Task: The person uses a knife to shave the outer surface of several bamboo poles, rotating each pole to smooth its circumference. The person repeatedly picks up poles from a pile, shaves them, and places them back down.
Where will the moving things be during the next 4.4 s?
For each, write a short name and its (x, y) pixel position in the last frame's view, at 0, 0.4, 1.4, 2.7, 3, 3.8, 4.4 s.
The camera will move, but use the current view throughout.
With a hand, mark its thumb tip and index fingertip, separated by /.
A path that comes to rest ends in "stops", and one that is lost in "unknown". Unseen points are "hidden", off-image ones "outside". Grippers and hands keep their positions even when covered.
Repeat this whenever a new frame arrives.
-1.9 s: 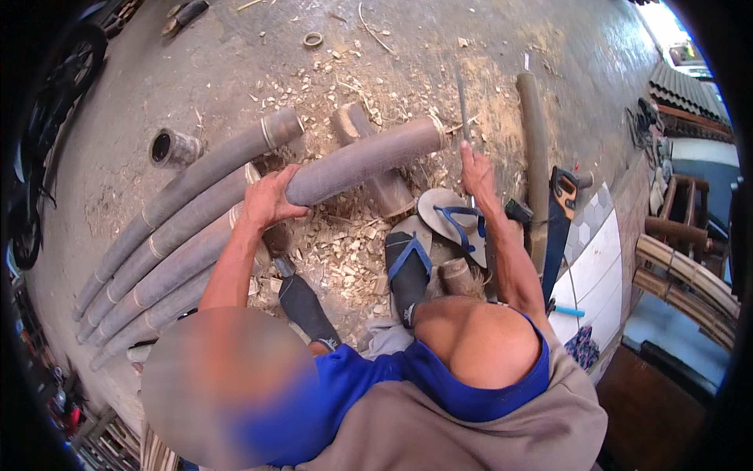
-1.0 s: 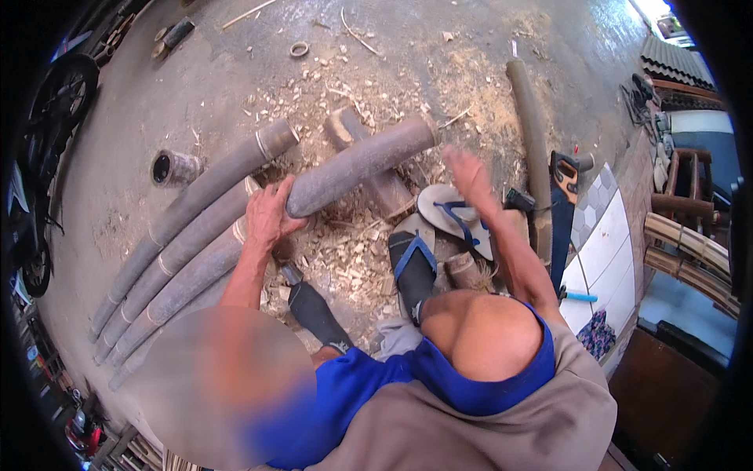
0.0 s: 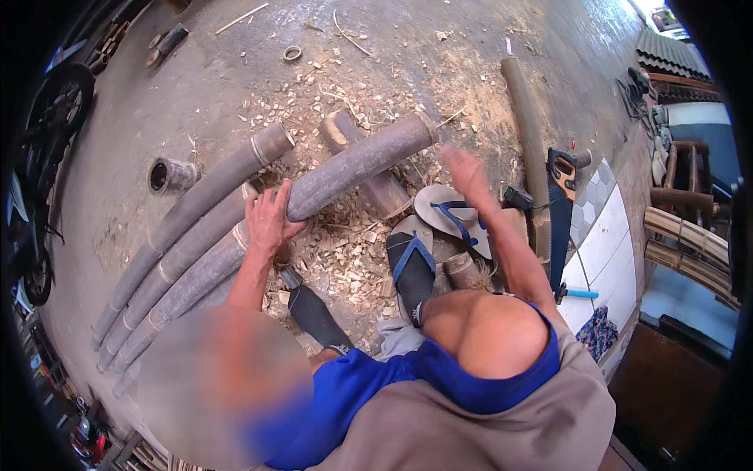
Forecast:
long thick bamboo pole: (259, 224) (258, 223) (255, 221) (237, 252) (237, 240) (204, 277) (256, 226)
long steel knife: (435, 132) (398, 153) (396, 150) (450, 170) (474, 200) (473, 161) (473, 161)
slender brown bamboo piece: (531, 138) (531, 138) (531, 138) (531, 138) (531, 138) (525, 123) (543, 144)
left hand: (299, 227)/(287, 182) (300, 224)/(286, 182) (301, 224)/(287, 182) (234, 278)/(208, 253) (269, 242)/(238, 216) (260, 254)/(227, 231) (277, 240)/(247, 214)
right hand: (435, 158)/(450, 172) (419, 173)/(436, 181) (427, 167)/(443, 171) (449, 149)/(453, 150) (471, 167)/(484, 164) (502, 150)/(519, 142) (543, 189)/(560, 181)

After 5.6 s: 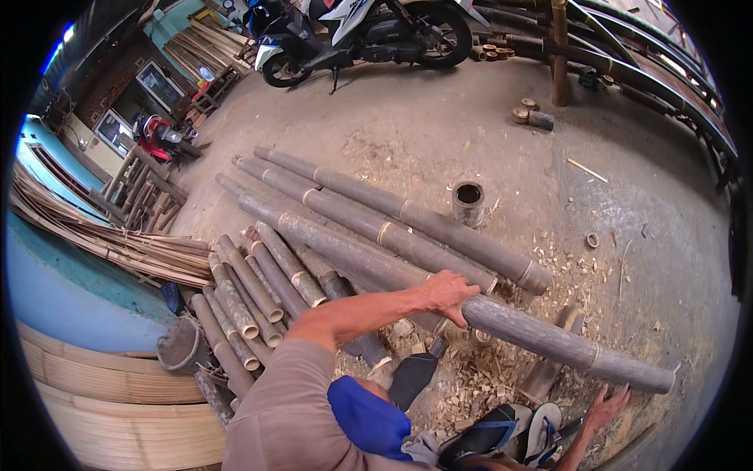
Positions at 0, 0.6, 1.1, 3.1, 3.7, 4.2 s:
long thick bamboo pole: (429, 294) (467, 338) (510, 354) (520, 353) stops
long steel knife: (573, 426) (580, 431) (573, 364) (593, 361) (584, 352) (591, 354)
left hand: (455, 327)/(467, 295) (459, 356)/(474, 322) (467, 365)/(490, 328) (472, 365)/(505, 328) stops
right hand: (601, 389)/(622, 380) (578, 423)/(570, 430) (564, 397)/(565, 410) (586, 384)/(576, 400) (578, 378)/(576, 388) (576, 381)/(578, 388)

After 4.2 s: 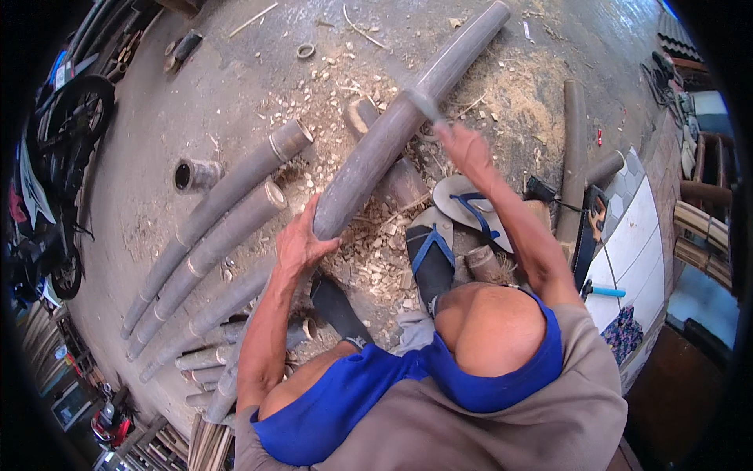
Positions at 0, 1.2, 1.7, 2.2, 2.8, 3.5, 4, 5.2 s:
long thick bamboo pole: (353, 185) (354, 183) (359, 180) (361, 177) (361, 176) (359, 176) (357, 174) (353, 168)
long steel knife: (425, 105) (421, 104) (405, 123) (441, 88) (423, 111) (429, 91) (398, 125) (433, 73)
right hand: (434, 139)/(449, 139) (437, 136)/(457, 144) (439, 131)/(456, 140) (444, 126)/(462, 138) (444, 129)/(462, 134) (436, 131)/(456, 137) (436, 133)/(456, 141) (434, 112)/(450, 125)

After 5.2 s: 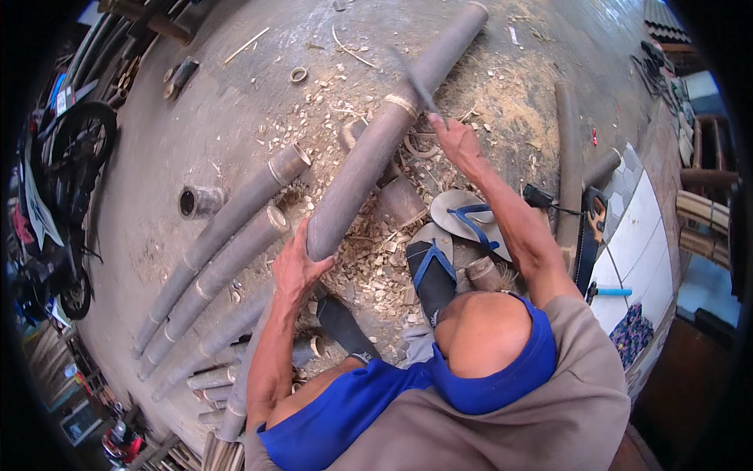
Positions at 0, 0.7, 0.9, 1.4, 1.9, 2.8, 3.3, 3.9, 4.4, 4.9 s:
long thick bamboo pole: (349, 191) (345, 191) (342, 191) (336, 195) (337, 193) (335, 186) (331, 179) (332, 175) (335, 192) (362, 208)
long steel knife: (420, 91) (412, 96) (378, 129) (370, 131) (369, 128) (399, 86) (387, 96) (417, 77) (503, 137) (460, 124)
left hand: (332, 262)/(304, 219) (328, 257)/(301, 214) (328, 262)/(297, 217) (324, 264)/(296, 219) (321, 262)/(291, 216) (317, 260)/(298, 219) (317, 256)/(291, 214) (308, 258)/(287, 215) (306, 290)/(278, 251) (346, 254)/(319, 205)
right hand: (424, 129)/(441, 141) (419, 131)/(439, 141) (417, 131)/(436, 140) (408, 135)/(432, 142) (409, 133)/(430, 142) (405, 115)/(424, 127) (405, 125)/(425, 133) (418, 105)/(429, 125) (493, 161)/(492, 181) (461, 162)/(475, 171)

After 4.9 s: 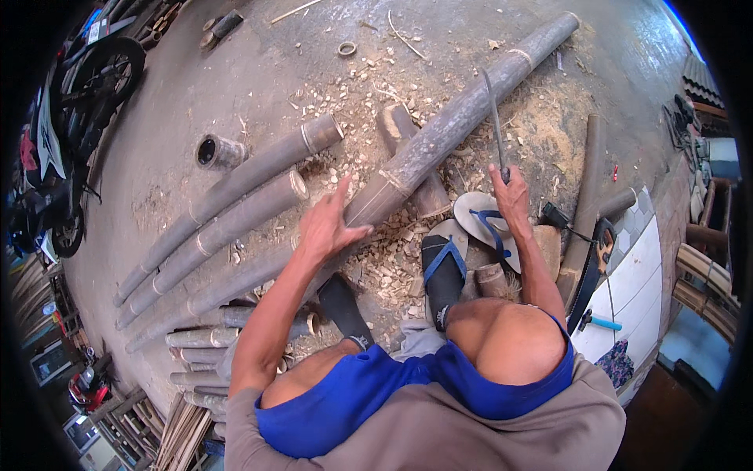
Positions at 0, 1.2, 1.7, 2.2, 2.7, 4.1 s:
long thick bamboo pole: (388, 191) (394, 180) (391, 182) (388, 183) (392, 176) (403, 163)
long steel knife: (497, 130) (426, 135) (436, 137) (407, 163) (409, 174) (436, 141)
left hand: (363, 234)/(345, 179) (355, 251)/(333, 206) (359, 247)/(336, 203) (360, 246)/(335, 205) (357, 248)/(337, 201) (354, 248)/(333, 199)
right hand: (490, 166)/(501, 178) (441, 178)/(462, 182) (451, 171)/(468, 173) (448, 177)/(468, 179) (451, 179)/(468, 174) (447, 166)/(465, 172)

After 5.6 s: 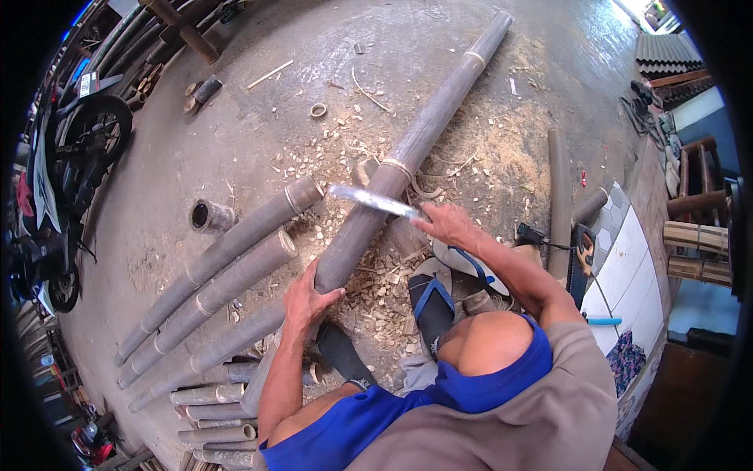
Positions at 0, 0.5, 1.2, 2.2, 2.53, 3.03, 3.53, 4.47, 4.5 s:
long thick bamboo pole: (371, 212) (370, 211) (375, 205) (364, 209) (367, 202) (355, 207) (358, 203) (365, 202) (369, 201)
long steel knife: (381, 203) (404, 174) (414, 154) (370, 200) (404, 163) (364, 187) (371, 179) (414, 140) (418, 128)
right hand: (417, 203)/(435, 206) (421, 195)/(437, 200) (421, 192)/(435, 199) (411, 194)/(428, 198) (417, 183)/(430, 194) (406, 186)/(422, 191) (405, 191)/(424, 194) (416, 169)/(431, 181) (412, 170)/(427, 180)

